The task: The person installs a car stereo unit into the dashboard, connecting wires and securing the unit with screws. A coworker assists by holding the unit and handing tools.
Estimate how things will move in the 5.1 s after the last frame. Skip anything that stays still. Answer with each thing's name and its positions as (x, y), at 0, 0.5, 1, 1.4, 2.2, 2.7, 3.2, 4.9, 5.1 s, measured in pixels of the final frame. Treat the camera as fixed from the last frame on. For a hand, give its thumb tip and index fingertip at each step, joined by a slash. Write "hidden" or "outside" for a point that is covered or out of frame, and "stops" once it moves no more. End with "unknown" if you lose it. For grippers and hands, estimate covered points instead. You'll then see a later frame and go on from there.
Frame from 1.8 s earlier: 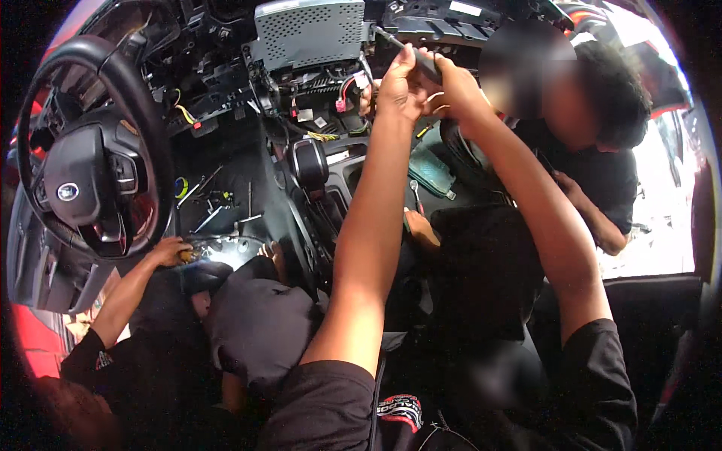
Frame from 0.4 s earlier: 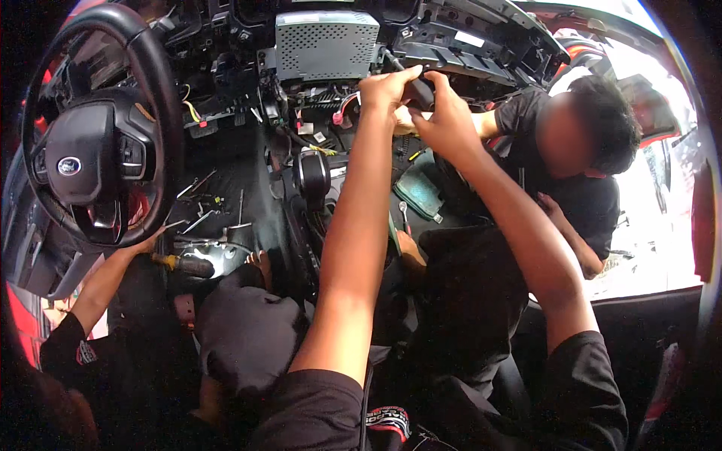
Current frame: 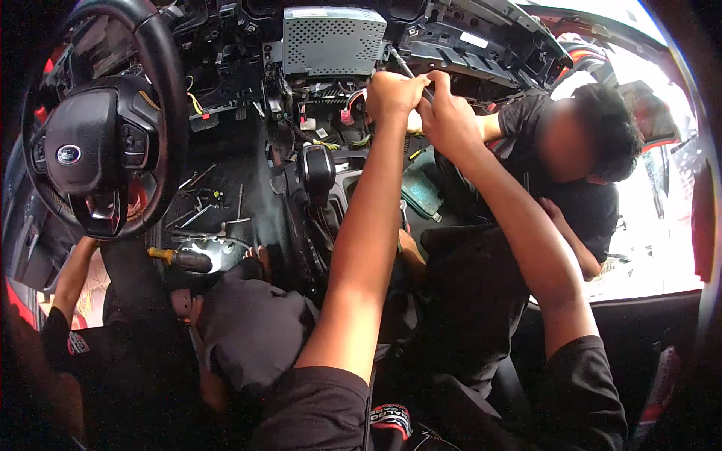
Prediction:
black-handled socket screwdriver: (411, 77) (415, 78) (430, 81) (425, 70) (427, 68) (419, 75) (430, 70) (402, 78) (403, 73)
left hand: (424, 77)/(415, 86) (409, 67)/(419, 71) (440, 82)/(420, 89) (435, 67)/(441, 72) (447, 78)/(427, 88) (425, 69)/(426, 78) (434, 75)/(427, 82) (392, 53)/(391, 58) (394, 53)/(394, 57)
right hand: (426, 99)/(437, 84) (432, 84)/(424, 87) (433, 100)/(439, 79) (452, 77)/(438, 77) (440, 95)/(437, 92) (422, 107)/(419, 97) (435, 92)/(446, 91) (412, 78)/(403, 78) (412, 86)/(417, 88)

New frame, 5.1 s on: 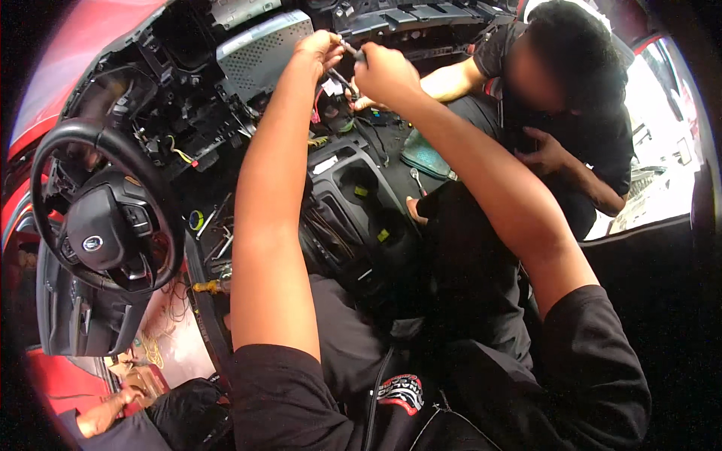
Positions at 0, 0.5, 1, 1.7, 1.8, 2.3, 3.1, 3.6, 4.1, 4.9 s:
black-handled socket screwdriver: (354, 53) (362, 56) (356, 52) (353, 55) (371, 55) (370, 59) (361, 58) (366, 63) (334, 71) (376, 52)
left hand: (342, 37)/(343, 41) (340, 35)/(342, 38) (339, 37)/(340, 39) (341, 37)/(347, 37) (341, 38)/(346, 38) (342, 39)/(345, 39) (338, 39)/(343, 38) (370, 55)/(382, 55) (367, 55)/(360, 61) (372, 43)/(376, 45)
right hand: (362, 65)/(370, 63) (366, 58)/(371, 58) (364, 69)/(373, 59) (362, 54)/(367, 48) (367, 47)/(357, 53) (368, 50)/(359, 56) (366, 56)/(365, 56) (384, 40)/(376, 57) (348, 78)/(348, 46) (377, 54)/(369, 52)

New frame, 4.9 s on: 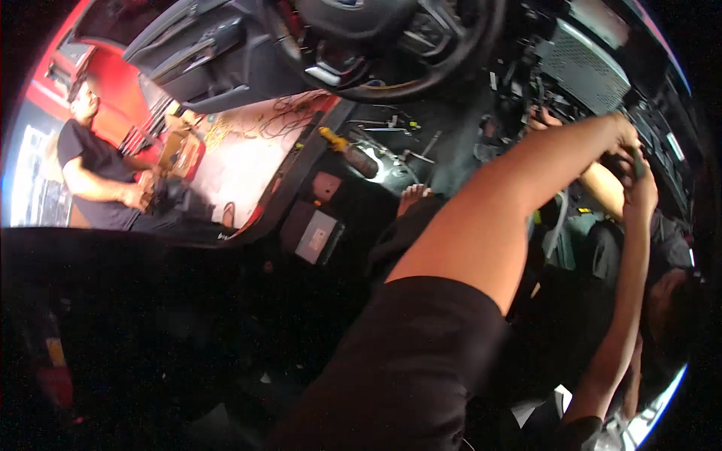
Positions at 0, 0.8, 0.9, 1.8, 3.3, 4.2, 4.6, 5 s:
black-handled socket screwdriver: (637, 161) (643, 157) (643, 186) (639, 168) (633, 163) (528, 86) (522, 84) (531, 80)
left hand: (639, 152)/(639, 156) (648, 151)/(647, 160) (649, 164)/(644, 171) (643, 151)/(644, 162) (626, 120)/(626, 130) (542, 68)/(540, 76) (536, 67)/(533, 73) (534, 84)/(505, 61)
right hand: (640, 165)/(636, 157) (647, 168)/(639, 156) (645, 168)/(633, 161) (647, 173)/(641, 165) (637, 166)/(628, 162) (526, 92)/(527, 93) (522, 90)/(520, 90) (530, 83)/(523, 78)

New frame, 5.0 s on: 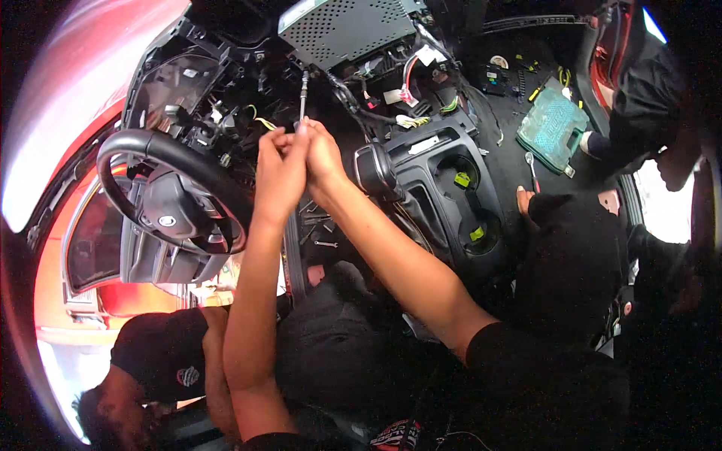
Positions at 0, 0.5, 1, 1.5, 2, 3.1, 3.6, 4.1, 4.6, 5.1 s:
black-handled socket screwdriver: (301, 117) (302, 130) (298, 118) (308, 125) (303, 128) (303, 128) (297, 130) (321, 114) (307, 109) (306, 112)
left hand: (297, 128)/(276, 130) (298, 165)/(303, 175) (308, 152)/(286, 140) (309, 161)/(289, 152) (310, 156)/(288, 148) (289, 154)/(299, 158) (306, 159)/(302, 163) (318, 120)/(322, 119) (297, 111)/(320, 110) (292, 113)/(313, 116)
right hand: (304, 120)/(297, 124) (314, 125)/(294, 126) (313, 115)/(296, 121) (311, 125)/(298, 132) (315, 124)/(293, 130) (301, 130)/(291, 127) (307, 125)/(286, 122) (326, 110)/(308, 106) (337, 151)/(320, 139) (347, 171)/(336, 173)

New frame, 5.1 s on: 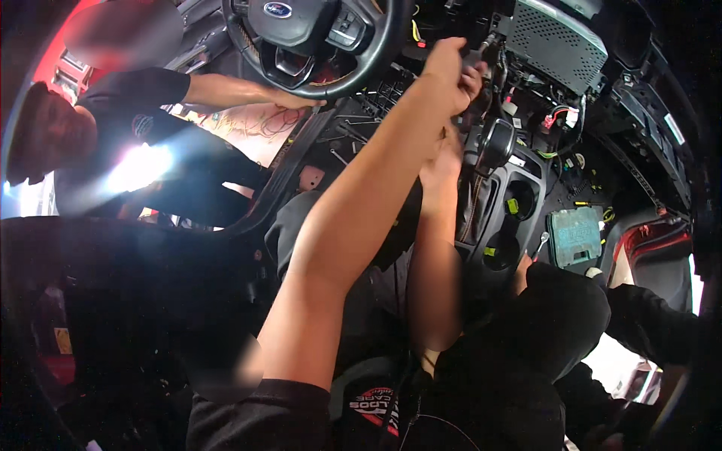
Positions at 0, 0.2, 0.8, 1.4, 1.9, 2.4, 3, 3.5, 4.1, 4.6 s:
black-handled socket screwdriver: (474, 58) (472, 54) (460, 44) (471, 34) hidden hidden hidden hidden hidden hidden
left hand: (465, 47)/(475, 65) (459, 53)/(461, 64) (462, 46)/(449, 48) (463, 32)/(447, 48) (474, 34)/(462, 44) (467, 28)/(459, 47) (471, 32)/(462, 49) (469, 32)/(461, 48) (476, 32)/(468, 50) (470, 28)/(460, 45)
right hand: (445, 121)/(435, 114) (435, 122)/(430, 118) (418, 106)/(455, 100) (363, 167)/(371, 158) (364, 173)/(376, 161) (355, 191)/(365, 171) (353, 207)/(359, 185) (354, 203)/(359, 180) (359, 203)/(365, 179) (353, 192)/(366, 167)

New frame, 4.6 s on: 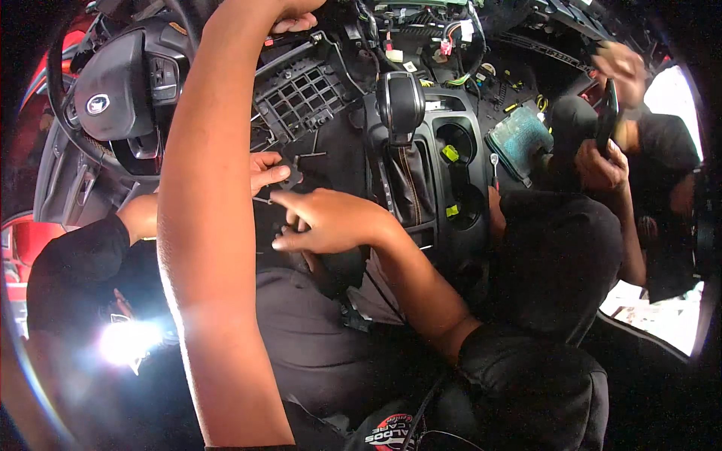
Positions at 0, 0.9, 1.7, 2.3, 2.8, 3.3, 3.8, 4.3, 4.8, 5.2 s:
black-handled socket screwdriver: hidden (319, 33) (334, 26) (331, 23) (305, 47) (320, 41) (318, 40) (326, 46) (320, 45) (328, 44)
left hand: outside/(307, 16) (322, 27)/(329, 41) (341, 21)/(323, 32) (337, 14)/(333, 26) (341, 5)/(336, 21) (340, 12)/(334, 18) (337, 17)/(326, 26) (335, 12)/(334, 21) (338, 11)/(327, 21) (332, 16)/(331, 24)
right hand: (279, 242)/(279, 206) (318, 103)/(321, 93) (319, 34)/(308, 47) (327, 28)/(308, 33) (346, 30)/(335, 24) (328, 48)/(316, 42) (320, 54)/(312, 55) (336, 63)/(326, 62) (330, 71)/(303, 69) (338, 68)/(314, 65)

